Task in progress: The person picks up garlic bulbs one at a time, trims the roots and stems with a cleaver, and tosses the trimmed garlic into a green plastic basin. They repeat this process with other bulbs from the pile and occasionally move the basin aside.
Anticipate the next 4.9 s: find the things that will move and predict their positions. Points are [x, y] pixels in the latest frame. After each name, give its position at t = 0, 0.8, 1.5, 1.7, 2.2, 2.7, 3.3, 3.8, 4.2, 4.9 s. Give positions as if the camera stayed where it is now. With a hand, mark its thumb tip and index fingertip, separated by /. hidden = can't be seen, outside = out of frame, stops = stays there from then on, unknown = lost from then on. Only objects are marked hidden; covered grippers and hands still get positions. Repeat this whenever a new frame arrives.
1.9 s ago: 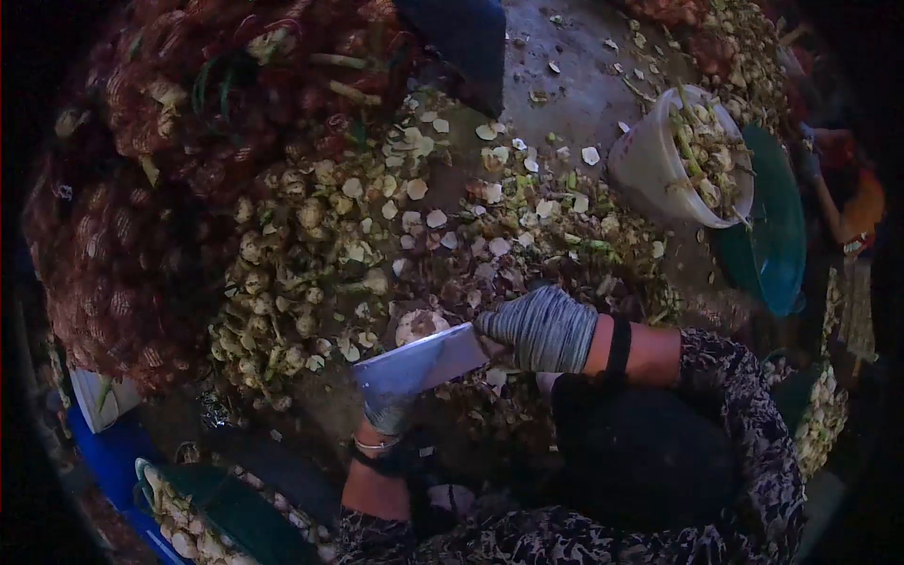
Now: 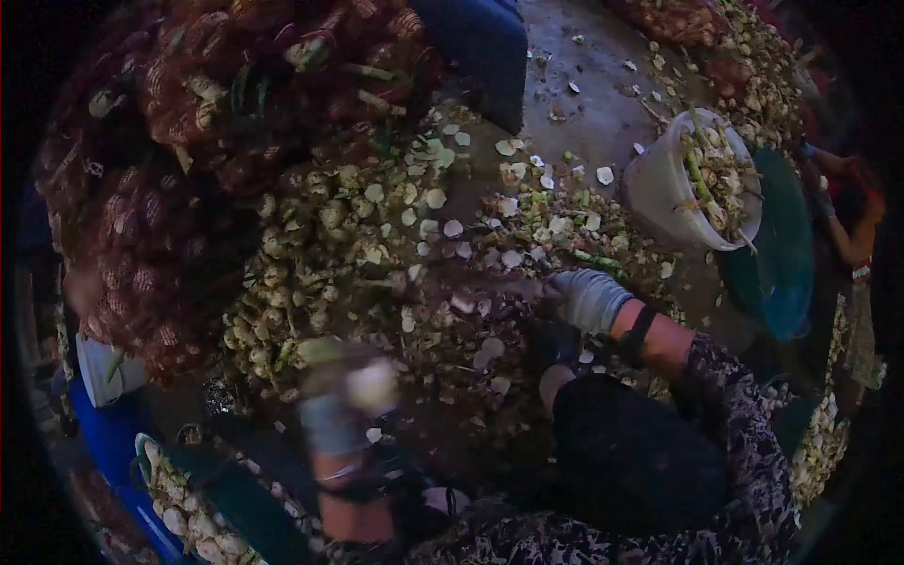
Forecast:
steel cleaver: [501, 290] [501, 289] [444, 358] [448, 358] [508, 291] [446, 341] [516, 274] [529, 277] [499, 295] [447, 366]
garlic bulb: hidden [399, 280] [436, 326] [444, 321] [461, 333] [313, 456] [170, 556] hidden hidden hidden
garlic bulb: hidden hidden hidden hidden hidden hidden hidden hidden [400, 332] [449, 330]
left hand: [330, 383]/[331, 355] [414, 297]/[388, 269] [439, 353]/[446, 331] [443, 347]/[446, 319] [492, 349]/[462, 306] [474, 338]/[483, 316] [158, 504]/[147, 494] [295, 296]/[261, 293] [397, 340]/[373, 312] [465, 358]/[462, 337]
right hand: [553, 305]/[549, 288] [542, 308]/[544, 296] [523, 351]/[505, 338] [525, 348]/[506, 336] [527, 308]/[530, 289] [515, 351]/[499, 313] [554, 307]/[549, 288] [554, 305]/[558, 286] [532, 318]/[535, 301] [529, 352]/[514, 341]

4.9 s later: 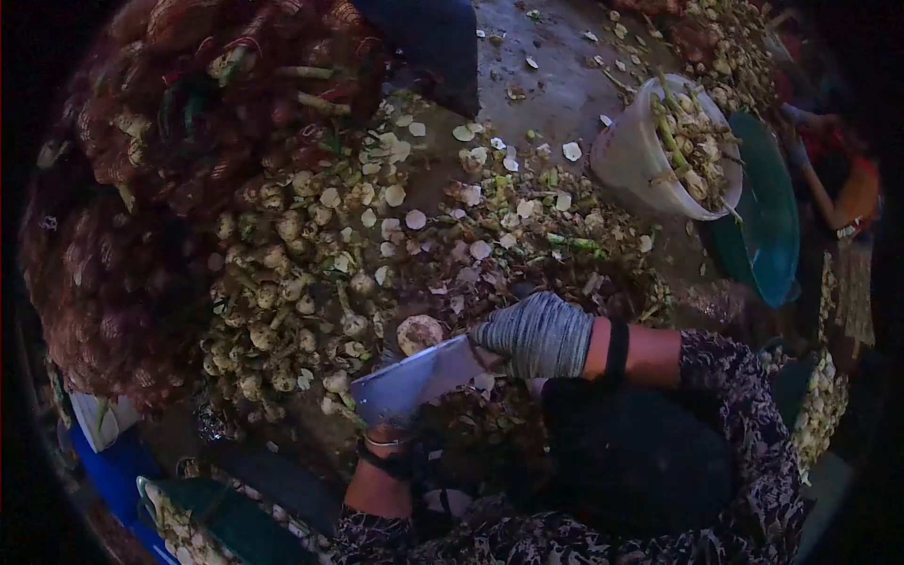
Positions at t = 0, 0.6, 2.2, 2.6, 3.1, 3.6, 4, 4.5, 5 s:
steel cleaver: [421, 377] [444, 361] [480, 284] [453, 301] [452, 286] [421, 238] [449, 235] [451, 241] [430, 366]
garlic bulb: hidden hidden hidden hidden [406, 354] [444, 344] [437, 329] [447, 308] [437, 316]
left hand: [440, 364]/[435, 342] [450, 365]/[443, 349] [332, 325]/[323, 315] [356, 312]/[355, 303] [431, 358]/[415, 330] [471, 345]/[436, 304] [474, 338]/[428, 278] [463, 331]/[440, 281] [465, 365]/[454, 315]
right hand: [506, 352]/[488, 342] [515, 335]/[500, 318] [526, 308]/[522, 285] [510, 317]/[508, 297] [481, 315]/[489, 296] [446, 300]/[448, 287] [456, 283]/[466, 301] [463, 295]/[477, 307] [514, 330]/[502, 326]

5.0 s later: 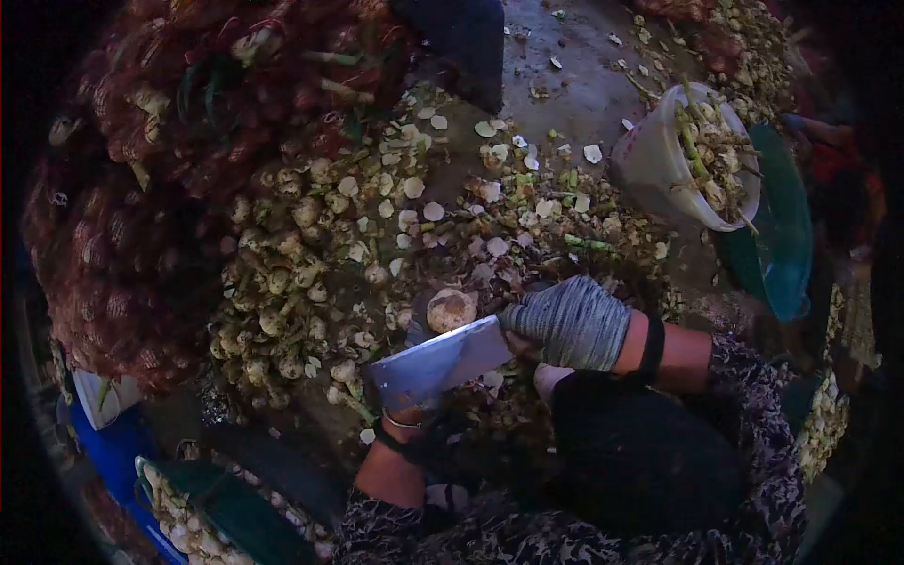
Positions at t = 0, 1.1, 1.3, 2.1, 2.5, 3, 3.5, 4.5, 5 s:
steel cleaver: [444, 362] [517, 240] [508, 243] [412, 327] [445, 305] [462, 276] [445, 244] [516, 252] [502, 250]
garlic bulb: hidden hidden hidden hidden hidden [446, 314] [460, 324] [363, 376] hidden
left hand: [478, 362]/[470, 311] [144, 505]/[128, 501] [235, 343]/[235, 323] [395, 310]/[393, 287] [426, 346]/[423, 319] [450, 340]/[437, 301] [477, 341]/[459, 297] [316, 385]/[340, 348] [325, 351]/[320, 323]
right hand: [530, 329]/[518, 325] [559, 265]/[556, 247] [550, 280]/[549, 254] [491, 330]/[471, 303] [514, 315]/[501, 286] [496, 312]/[500, 278] [472, 307]/[477, 303] [553, 270]/[553, 257] [536, 289]/[539, 266]

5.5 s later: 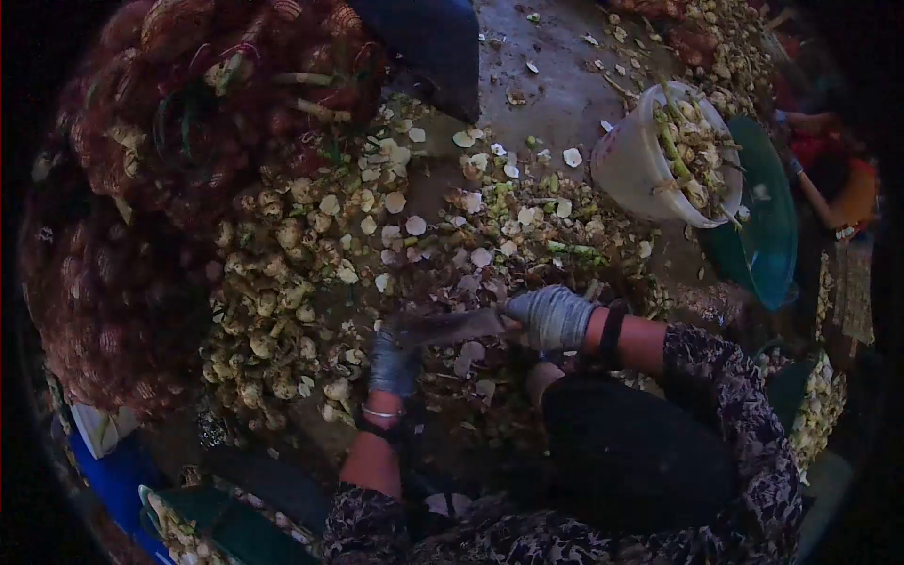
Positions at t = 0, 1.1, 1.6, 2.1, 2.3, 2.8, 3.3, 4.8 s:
steel cleaver: [452, 326] [431, 340] [442, 379] [492, 270] [468, 274] [469, 303] [419, 395] [493, 258]
garlic bulb: hidden [422, 315] [433, 343] [172, 564] hidden hidden hidden hidden
garlic bulb: [336, 390] [336, 390] [336, 390] [336, 390] [336, 390] [341, 365] [415, 346] [443, 390]
left hand: [414, 327]/[412, 310] [412, 344]/[436, 313] [445, 366]/[450, 331] [214, 492]/[196, 502] [236, 433]/[210, 422] [359, 362]/[340, 358] [445, 382]/[444, 356] [420, 363]/[453, 346]
right hand: [515, 335]/[506, 316] [509, 331]/[497, 312] [518, 344]/[499, 334] [542, 298]/[531, 270] [520, 301]/[515, 279] [519, 314]/[516, 299] [502, 360]/[487, 349] [529, 296]/[526, 283]

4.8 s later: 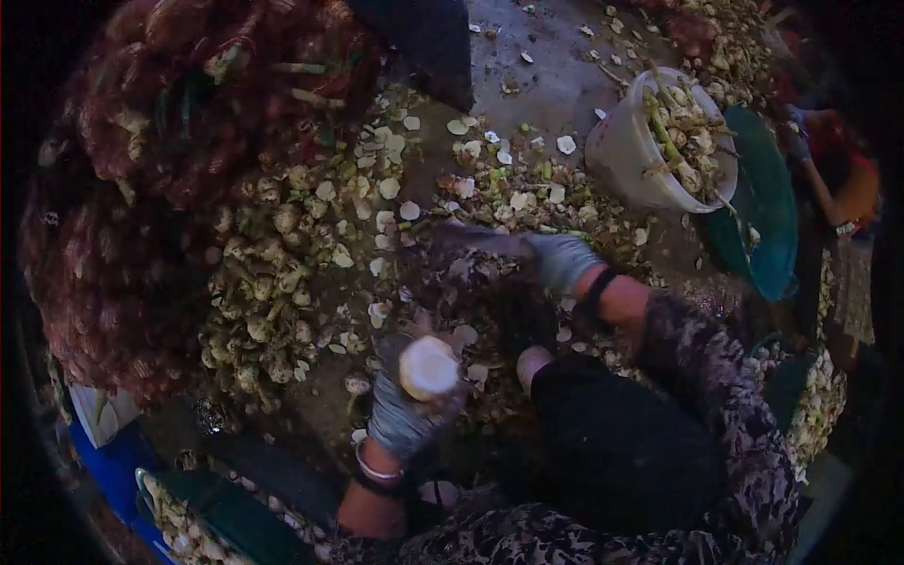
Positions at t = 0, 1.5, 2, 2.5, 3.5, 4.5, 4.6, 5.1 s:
steel cleaver: [483, 240] [455, 274] [413, 327] [414, 362] [451, 274] [482, 252] [483, 251] [496, 250]
garlic bulb: [357, 384] [360, 384] [382, 357] [412, 320] [411, 355] [238, 504] [164, 559] hidden
left hand: [406, 340]/[441, 325] [363, 378]/[346, 362] [412, 331]/[413, 310] [423, 348]/[422, 330] [419, 366]/[413, 317] [205, 468]/[192, 425] [151, 544]/[135, 528] [275, 315]/[259, 310]
right hand: [518, 278]/[516, 265] [500, 297]/[501, 277] [485, 327]/[477, 307] [501, 335]/[482, 324] [477, 283]/[476, 261] [518, 283]/[512, 263] [513, 283]/[508, 263] [520, 284]/[517, 263]

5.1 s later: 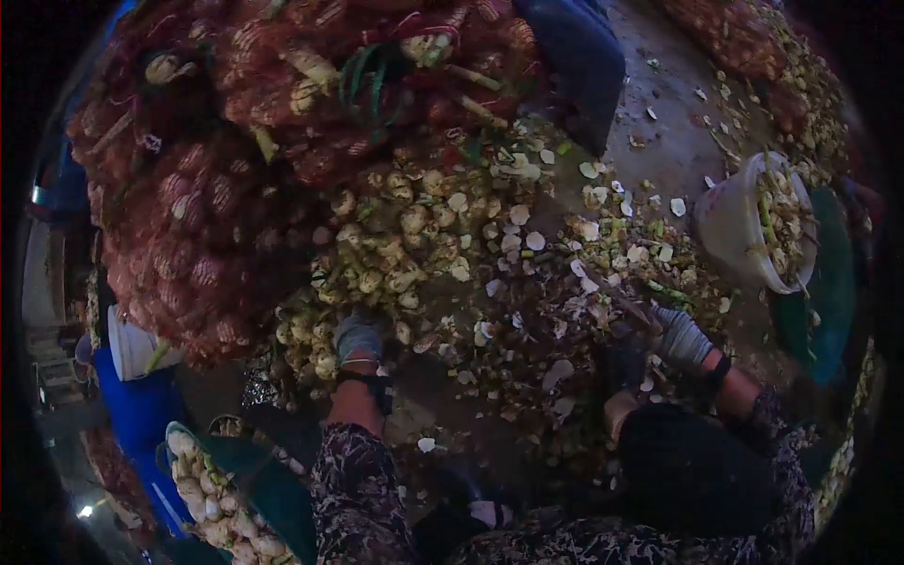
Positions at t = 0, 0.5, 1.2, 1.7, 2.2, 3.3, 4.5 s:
steel cleaver: [619, 297] [529, 375] [595, 267] [549, 345] [536, 401] [507, 415] [552, 337]
garlic bulb: hidden [465, 336] [548, 340] [543, 344] [539, 348] [493, 396] hidden
left hand: [378, 311]/[360, 301] [468, 370]/[469, 343] [557, 367]/[541, 328] [541, 365]/[553, 330] [578, 398]/[580, 367] [511, 416]/[509, 387] [483, 336]/[495, 325]
right hand: [635, 332]/[633, 312] [594, 379]/[585, 357] [598, 339]/[587, 315] [624, 359]/[616, 333] [616, 380]/[602, 371] [574, 374]/[566, 361] [610, 353]/[609, 335]

